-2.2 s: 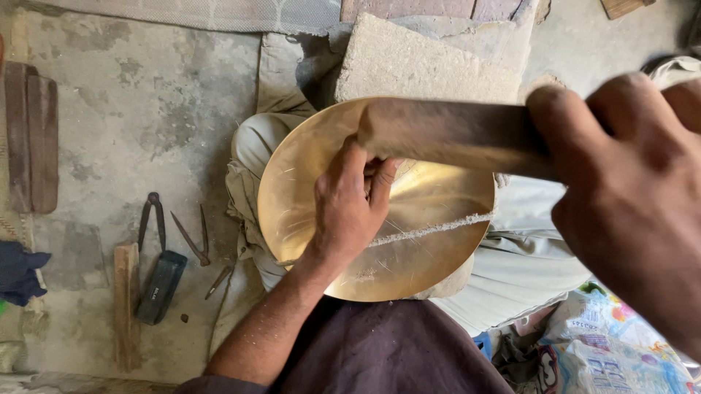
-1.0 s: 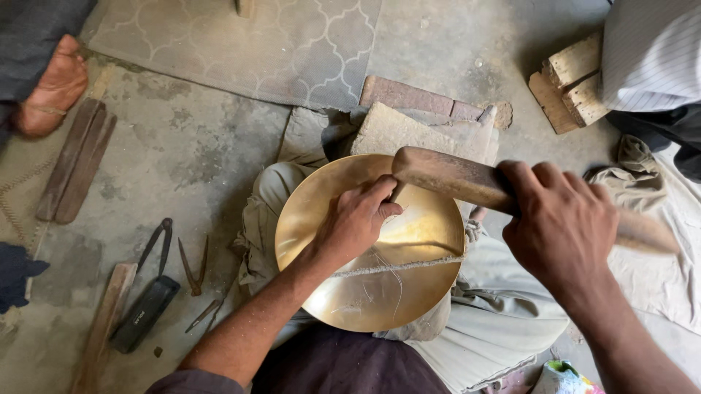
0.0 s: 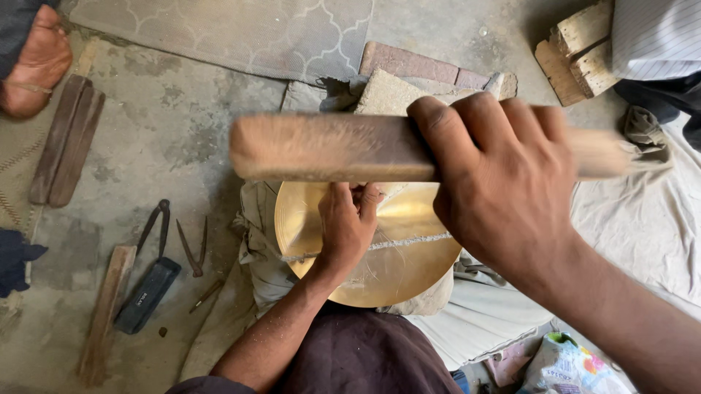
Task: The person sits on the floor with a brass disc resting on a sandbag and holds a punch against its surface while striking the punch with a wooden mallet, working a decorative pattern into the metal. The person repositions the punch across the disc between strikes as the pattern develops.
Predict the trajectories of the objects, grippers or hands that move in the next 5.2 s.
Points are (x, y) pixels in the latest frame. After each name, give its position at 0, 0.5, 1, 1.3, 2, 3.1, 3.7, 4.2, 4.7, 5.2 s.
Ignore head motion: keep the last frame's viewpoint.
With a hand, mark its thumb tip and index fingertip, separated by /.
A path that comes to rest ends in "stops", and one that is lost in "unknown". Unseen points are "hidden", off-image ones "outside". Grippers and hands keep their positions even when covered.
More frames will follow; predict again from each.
wooden mallet stick: (433, 149) (504, 141) (531, 224) (505, 245) (526, 170) (509, 246) (552, 211) (530, 190) (536, 204) (478, 266)
metal punch: (358, 193) (390, 162) (438, 191) (434, 183) (379, 175) (406, 176) (417, 180) (385, 169) (390, 174) (304, 187)
left hand: (376, 185)/(364, 188) (404, 182)/(384, 169) (416, 195)/(429, 184) (417, 194)/(438, 176) (396, 184)/(381, 173) (404, 195)/(412, 171) (408, 196)/(422, 170) (394, 185)/(383, 163) (396, 191)/(390, 162) (324, 205)/(313, 192)
right hand: (451, 141)/(427, 109) (527, 149)/(515, 121) (514, 241)/(535, 217) (503, 259)/(519, 236) (520, 162)/(507, 142) (511, 260)/(520, 227) (508, 237)/(532, 211) (511, 172)/(505, 158) (522, 192)/(512, 173) (447, 279)/(477, 270)

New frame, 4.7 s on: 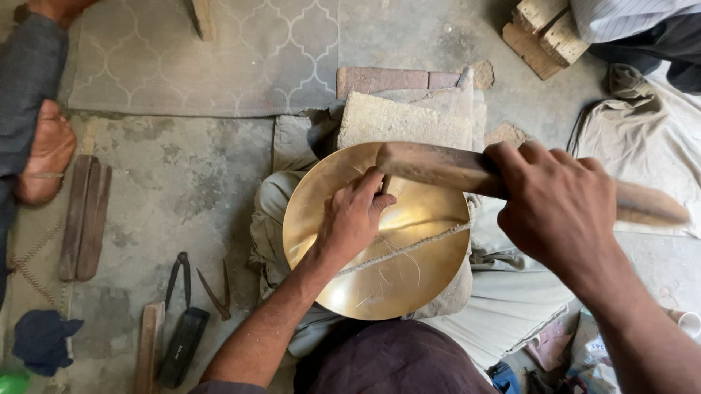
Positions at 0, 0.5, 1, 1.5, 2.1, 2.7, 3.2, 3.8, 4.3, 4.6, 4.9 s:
wooden mallet stick: (531, 184) (492, 254) (489, 264) (547, 281) (546, 270) (518, 171) (513, 86) (487, 92) (476, 88) (468, 87) (462, 72)
metal punch: (387, 184) (308, 214) (281, 272) (253, 266) (346, 151) (384, 137) (382, 134) (374, 139) (366, 142) stops
left hand: (396, 199)/(384, 173) (330, 228)/(317, 218) (294, 287)/(287, 273) (277, 272)/(266, 258) (365, 160)/(350, 140) (386, 151)/(383, 123) (387, 150)/(383, 118) (382, 153)/(368, 129) (380, 152)/(359, 131) (378, 152)/(356, 131) (377, 154)/(355, 136)
right hand: (515, 175)/(502, 159) (465, 273)/(492, 257) (459, 269)/(479, 254) (518, 271)/(532, 269) (514, 274)/(534, 264) (509, 165)/(508, 142) (513, 109)/(509, 67) (502, 92)/(482, 55) (494, 89)/(473, 56) (478, 81)/(465, 56) (476, 84)/(469, 34)

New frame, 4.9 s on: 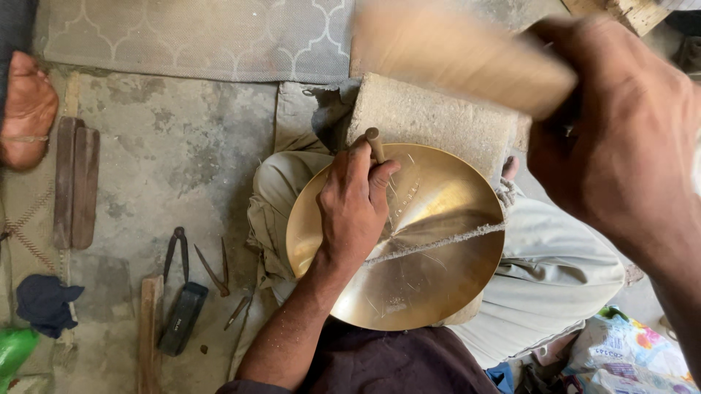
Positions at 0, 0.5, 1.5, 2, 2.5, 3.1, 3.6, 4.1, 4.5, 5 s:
wooden mallet stick: (526, 79) (511, 96) (503, 104) (500, 104) (505, 131) (590, 280) (599, 275) (624, 250) (588, 120) (597, 126)
metal punch: (377, 148) (376, 152) (378, 160) (379, 165) (383, 175) (290, 192) (371, 150) (431, 148) (431, 146) (440, 149)
left hand: (396, 163)/(371, 138) (394, 167)/(369, 141) (396, 175)/(372, 151) (397, 181)/(376, 160) (401, 190)/(381, 169) (316, 197)/(297, 182) (393, 166)/(371, 155) (444, 169)/(431, 129) (444, 163)/(431, 131) (448, 167)/(437, 140)
right hand: (541, 97)/(548, 25) (530, 113)/(524, 51) (518, 127)/(508, 58) (529, 128)/(521, 55) (541, 156)/(521, 95) (552, 295)/(575, 295) (556, 291)/(577, 294) (572, 270)/(597, 266) (595, 146)/(619, 134) (619, 131)/(623, 92)

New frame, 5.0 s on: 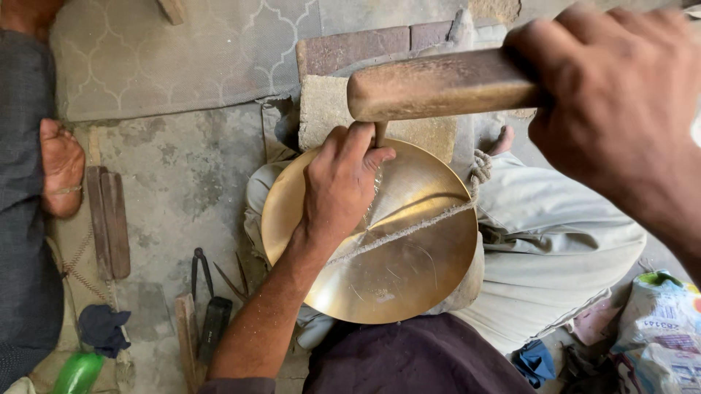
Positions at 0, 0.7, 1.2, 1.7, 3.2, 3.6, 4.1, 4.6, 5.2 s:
wooden mallet stick: (515, 79) (523, 99) (566, 95) (521, 139) (519, 152) (582, 221) (558, 142) (487, 126) (489, 234)
metal punch: (379, 134) (392, 137) (402, 139) (394, 149) (386, 164) (295, 162) (331, 139) (371, 142) (414, 187)
left hand: (392, 149)/(372, 125) (395, 154)/(394, 119) (397, 165)/(396, 132) (392, 167)/(392, 136) (381, 187)/(377, 158) (315, 166)/(303, 166) (345, 156)/(324, 126) (360, 164)/(362, 135) (377, 171)/(386, 174)
right hand: (541, 79)/(527, 37) (535, 99)/(534, 62) (521, 125)/(534, 97) (548, 137)/(545, 107) (548, 194)/(544, 167) (537, 245)/(572, 219) (520, 188)/(541, 147) (510, 143)/(498, 89) (494, 271)/(507, 228)

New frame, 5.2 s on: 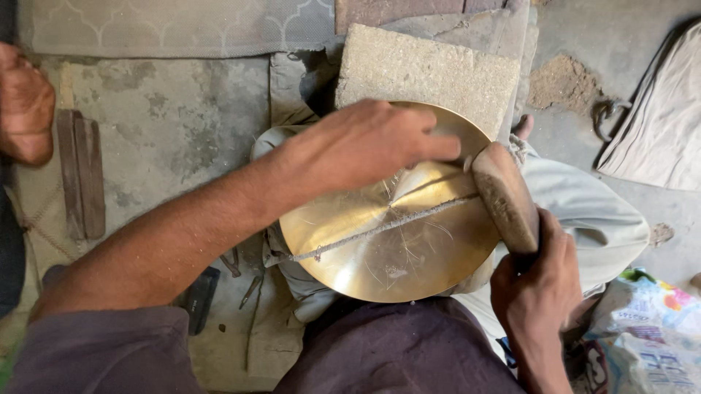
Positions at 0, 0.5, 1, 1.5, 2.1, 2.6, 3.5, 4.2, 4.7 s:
wooden mallet stick: (520, 219) (592, 207) (560, 143) (574, 73) (540, 165) (604, 59) (512, 43) (546, 15) (543, 151)
metal punch: (457, 162) (457, 135) (440, 111) (392, 99) (450, 131) (414, 103) (361, 106) (365, 105) (437, 129)
left hand: (418, 141)/(428, 145) (419, 125)/(450, 113) (399, 119)/(429, 101) (402, 127)/(387, 92) (405, 136)/(435, 124) (398, 127)/(404, 98) (377, 127)/(354, 103) (383, 124)/(359, 98) (400, 142)/(432, 119)
right hand: (519, 256)/(543, 214) (532, 236)/(582, 214) (562, 165)/(585, 129) (606, 115)/(604, 55) (554, 190)/(562, 150) (564, 118)/(584, 78) (537, 53)/outside (535, 83)/outside (569, 176)/(568, 129)

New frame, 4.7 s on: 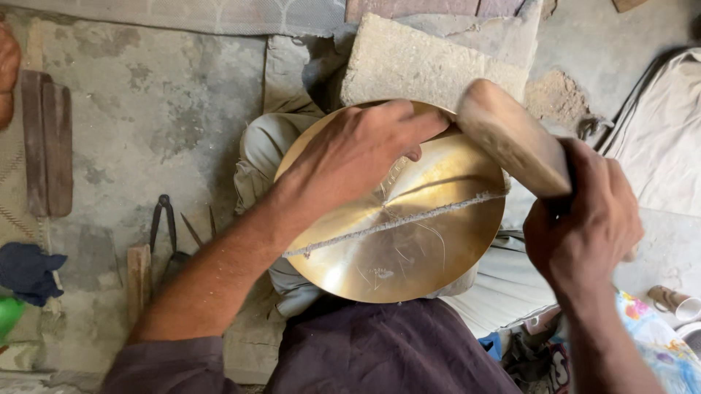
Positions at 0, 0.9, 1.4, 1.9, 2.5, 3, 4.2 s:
wooden mallet stick: (542, 164) (558, 152) (577, 37) (559, 159) (525, 211) (560, 185) (551, 98)
metal punch: (441, 132) (375, 120) (382, 112) (447, 130) (460, 160) (452, 137) (381, 122)
left hand: (403, 142)/(439, 122) (388, 133)/(369, 101) (394, 132)/(376, 100) (394, 147)/(439, 122) (428, 139)/(443, 145) (403, 135)/(455, 118) (395, 134)/(378, 112)
right hand: (563, 191)/(569, 145) (565, 146)/(570, 117) (572, 88)/(552, 8) (577, 185)/(590, 134) (530, 241)/(547, 203) (550, 223)/(573, 184) (587, 108)/(568, 57)

